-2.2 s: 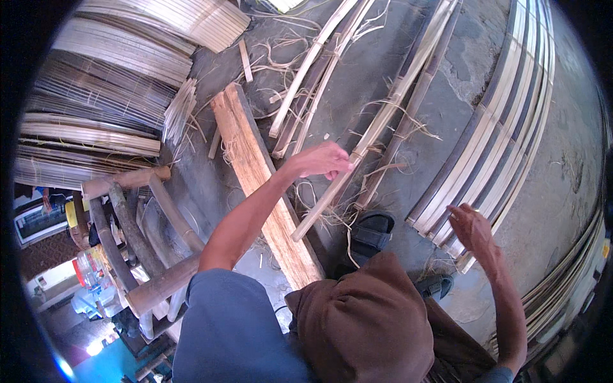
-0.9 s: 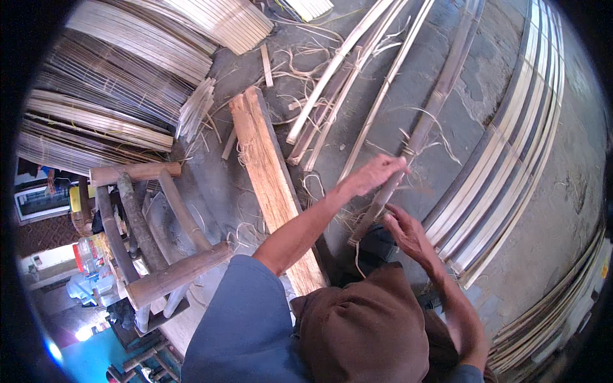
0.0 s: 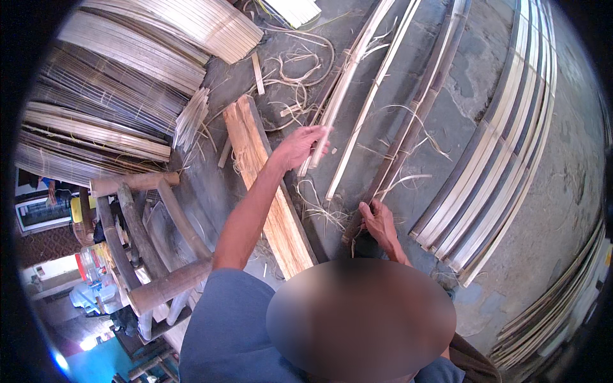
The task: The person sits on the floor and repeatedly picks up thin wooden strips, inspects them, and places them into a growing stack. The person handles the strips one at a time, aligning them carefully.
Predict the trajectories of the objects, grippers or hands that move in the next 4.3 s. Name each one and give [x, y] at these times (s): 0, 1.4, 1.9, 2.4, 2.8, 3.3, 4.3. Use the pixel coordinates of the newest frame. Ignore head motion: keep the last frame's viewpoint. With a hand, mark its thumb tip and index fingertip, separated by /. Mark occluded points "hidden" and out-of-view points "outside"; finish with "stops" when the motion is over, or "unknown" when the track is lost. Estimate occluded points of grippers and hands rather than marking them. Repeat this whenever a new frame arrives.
tied bundle of dark and pale bamboo strips: [351, 63] [375, 88] [398, 106] [413, 95] [409, 96] [413, 104] [398, 103]
tied bundle of brown bamboo strips: [418, 103] [385, 126] stops
thin pale bamboo strip: [377, 81] [377, 81] [377, 81] [367, 85] [375, 96] [387, 114] [387, 114]
left hand: [327, 129]/[333, 133] [351, 141]/[336, 147] [386, 155]/[370, 158] [343, 170]/[335, 151] [345, 161]/[354, 167] [360, 176]/[356, 177] [361, 165]/[357, 174]
right hand: [363, 204]/[366, 211] [426, 183]/[422, 185] [371, 179]/[368, 180] [381, 184]/[378, 193] [377, 183]/[374, 192] [378, 189]/[374, 199] [360, 193]/[357, 199]

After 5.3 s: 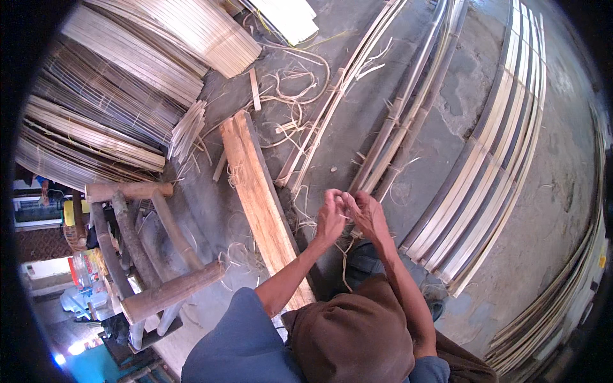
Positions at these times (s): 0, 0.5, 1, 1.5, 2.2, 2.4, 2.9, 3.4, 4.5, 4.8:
tied bundle of dark bamboo strips: [335, 98] [335, 98] [335, 98] [335, 98] [440, 63] [433, 53] [498, 49] [463, 101] [417, 66] [424, 77]
left hand: [341, 196]/[338, 192] [329, 189]/[305, 169] [349, 196]/[327, 176] [373, 171]/[364, 171] [343, 213]/[341, 223] [331, 224]/[336, 234] [361, 228]/[366, 240] [356, 219]/[358, 235] [224, 182]/[213, 157] [219, 194]/[218, 158]
right hand: [354, 196]/[360, 202] [351, 194]/[354, 200] [360, 196]/[357, 199] [354, 195]/[353, 198] [394, 146]/[377, 148] [381, 135]/[358, 141] [430, 110]/[410, 117] [417, 166]/[426, 155] [341, 62]/[340, 91] [280, 93]/[310, 118]

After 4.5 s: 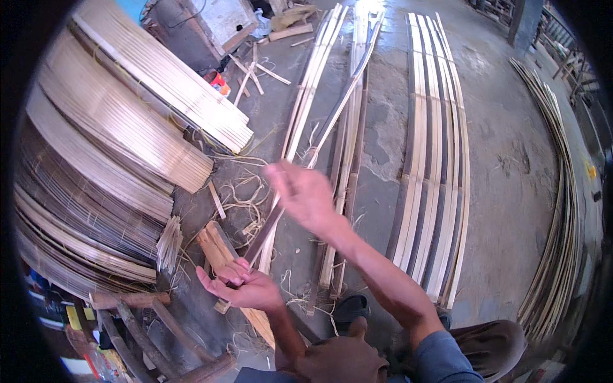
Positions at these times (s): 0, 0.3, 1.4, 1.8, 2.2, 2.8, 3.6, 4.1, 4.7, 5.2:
tied bundle of dark bamboo strips: [308, 163] [325, 161] [345, 156] [345, 151] [343, 156] [350, 184] [189, 257] [282, 134] [345, 175] [327, 153]
left hand: [211, 280]/[199, 264] [210, 289]/[203, 264] [254, 208]/[251, 193] [215, 305]/[209, 296] [272, 288]/[276, 281] [310, 295]/[316, 309] [314, 305]/[320, 307] [298, 309]/[304, 306] [314, 284]/[317, 293] [326, 304]/[328, 308]
right hand: [264, 175]/[274, 192] [233, 206]/[262, 218] [261, 209]/[262, 213] [313, 190]/[312, 196] [292, 253]/[284, 262] [366, 178]/[351, 189] [215, 279]/[223, 272] [266, 143]/[264, 167] [335, 225]/[318, 234] [313, 159]/[310, 179]

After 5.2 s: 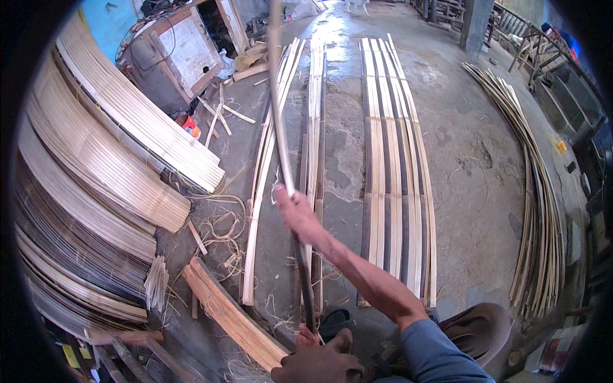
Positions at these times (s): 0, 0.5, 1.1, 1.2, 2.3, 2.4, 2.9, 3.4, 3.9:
tied bundle of dark bamboo strips: [288, 182] [192, 329] [308, 227] [307, 227] [309, 236] [301, 246] [299, 230] [291, 251] [301, 281]
left hand: [312, 322]/[315, 327] [304, 322]/[309, 327] [294, 307]/[301, 309] [295, 298]/[305, 303] [304, 312]/[305, 312] [300, 287]/[305, 295] [313, 315]/[317, 325] [301, 323]/[312, 333] [299, 278]/[306, 288]
right hand: [278, 189]/[278, 207] [206, 317]/[212, 308] [304, 244]/[302, 257] [304, 246]/[302, 259] [303, 210]/[300, 226] [297, 224]/[293, 240] [285, 167]/[278, 188] [265, 174]/[265, 188] [305, 244]/[296, 261]

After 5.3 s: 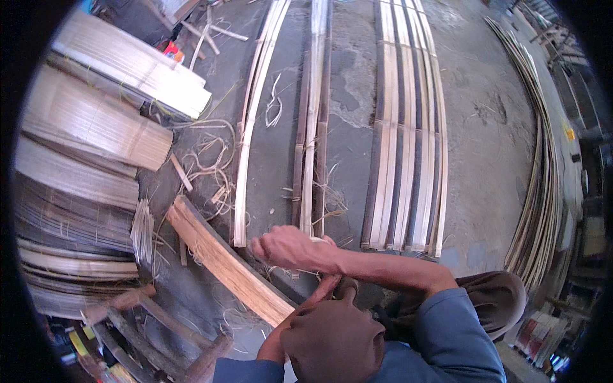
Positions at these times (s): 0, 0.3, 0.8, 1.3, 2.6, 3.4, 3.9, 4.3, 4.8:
tied bundle of dark bamboo strips: [321, 240] [323, 240] [319, 204] [308, 167] [373, 108] [452, 35] [477, 89] [467, 133] [471, 175]
left hand: [325, 236]/[330, 242] [326, 232]/[332, 239] [318, 222]/[324, 238] [304, 111]/[312, 119] [305, 248]/[319, 245] [453, 52]/[445, 69] [469, 100]/[455, 89] [450, 181]/[442, 178] [461, 235]/[453, 233]
right hand: [254, 242]/[278, 251] [250, 227]/[261, 232] [344, 142]/[325, 153] [303, 208]/[296, 219] [369, 109]/[360, 115] [370, 242]/[360, 221] [449, 204]/[438, 210] [451, 226]/[441, 233] [440, 282]/[438, 277]

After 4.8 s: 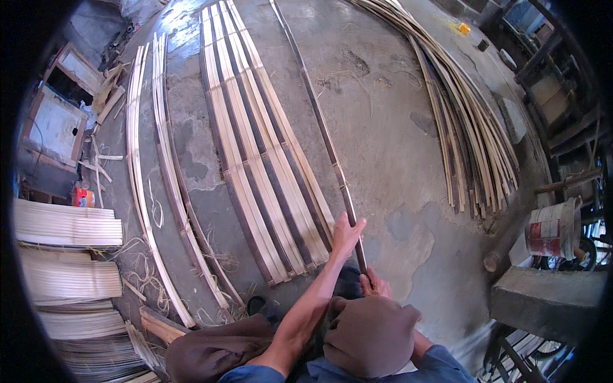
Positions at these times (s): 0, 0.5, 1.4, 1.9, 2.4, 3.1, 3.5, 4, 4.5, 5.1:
tied bundle of dark bamboo strips: [333, 158] [327, 163] [325, 172] [319, 173] [324, 181] [335, 169] [319, 153] [306, 157] [307, 150] [316, 134]
left hand: [361, 219]/[354, 221] [356, 229]/[353, 228] [320, 179]/[306, 177] [328, 181]/[322, 177] [328, 182]/[324, 178] [339, 222]/[336, 225] [344, 231]/[356, 240] [334, 234]/[345, 243] [340, 232]/[350, 240] [352, 229]/[360, 236]
right hand: [365, 277]/[365, 271] [338, 191]/[339, 193] [343, 205]/[347, 207] [342, 219]/[344, 223] [346, 220]/[342, 224] [349, 205]/[348, 204] [348, 186]/[350, 199] [329, 190]/[338, 187] [347, 183]/[348, 171] [302, 185]/[305, 183]

